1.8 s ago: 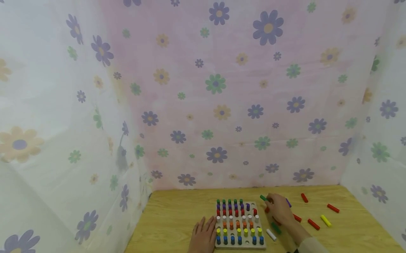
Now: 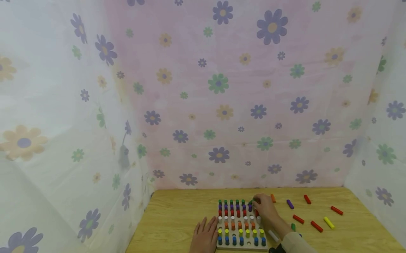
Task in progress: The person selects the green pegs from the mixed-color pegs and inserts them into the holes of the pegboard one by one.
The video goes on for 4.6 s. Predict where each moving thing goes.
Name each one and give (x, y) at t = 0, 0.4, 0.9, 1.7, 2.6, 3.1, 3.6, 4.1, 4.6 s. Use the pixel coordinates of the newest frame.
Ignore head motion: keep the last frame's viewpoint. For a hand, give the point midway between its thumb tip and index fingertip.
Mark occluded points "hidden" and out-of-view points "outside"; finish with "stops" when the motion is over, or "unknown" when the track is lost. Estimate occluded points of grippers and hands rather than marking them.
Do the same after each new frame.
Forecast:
right hand: (248, 201) (247, 202) (245, 200) (244, 200) (264, 206) (278, 213) (288, 221) (288, 226) (286, 226)

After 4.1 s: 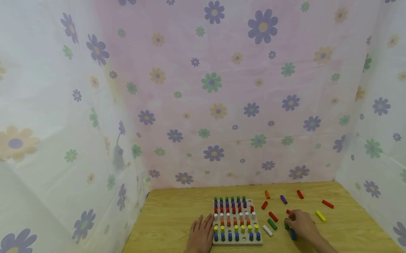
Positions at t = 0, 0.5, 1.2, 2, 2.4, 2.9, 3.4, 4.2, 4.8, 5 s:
green peg: (287, 225) (285, 223) (283, 221) (283, 221) (283, 221) (283, 216) (274, 210) (260, 202) (253, 199) (252, 198)
right hand: (282, 220) (280, 220) (278, 220) (278, 219) (279, 218) (277, 214) (268, 207) (256, 200) (250, 198) (248, 198)

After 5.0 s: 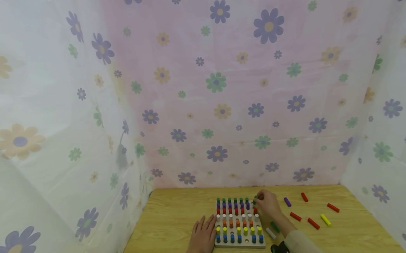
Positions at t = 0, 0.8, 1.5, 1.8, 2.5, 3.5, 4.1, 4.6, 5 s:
green peg: (275, 227) (275, 227) (275, 227) (275, 227) (275, 227) (275, 227) (275, 226) (274, 218) (272, 213)
right hand: (251, 199) (249, 200) (249, 201) (253, 202) (267, 215) (270, 227) (271, 227) (270, 220) (267, 215)

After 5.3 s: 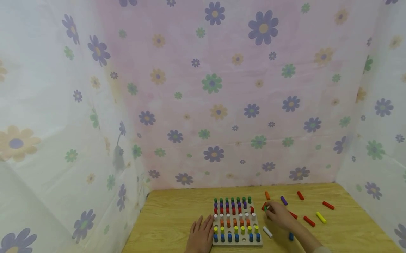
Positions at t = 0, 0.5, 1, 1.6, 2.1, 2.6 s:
green peg: (266, 208) (262, 204) (256, 204) (253, 202) stops
right hand: (260, 209) (256, 205) (252, 203) (248, 203) stops

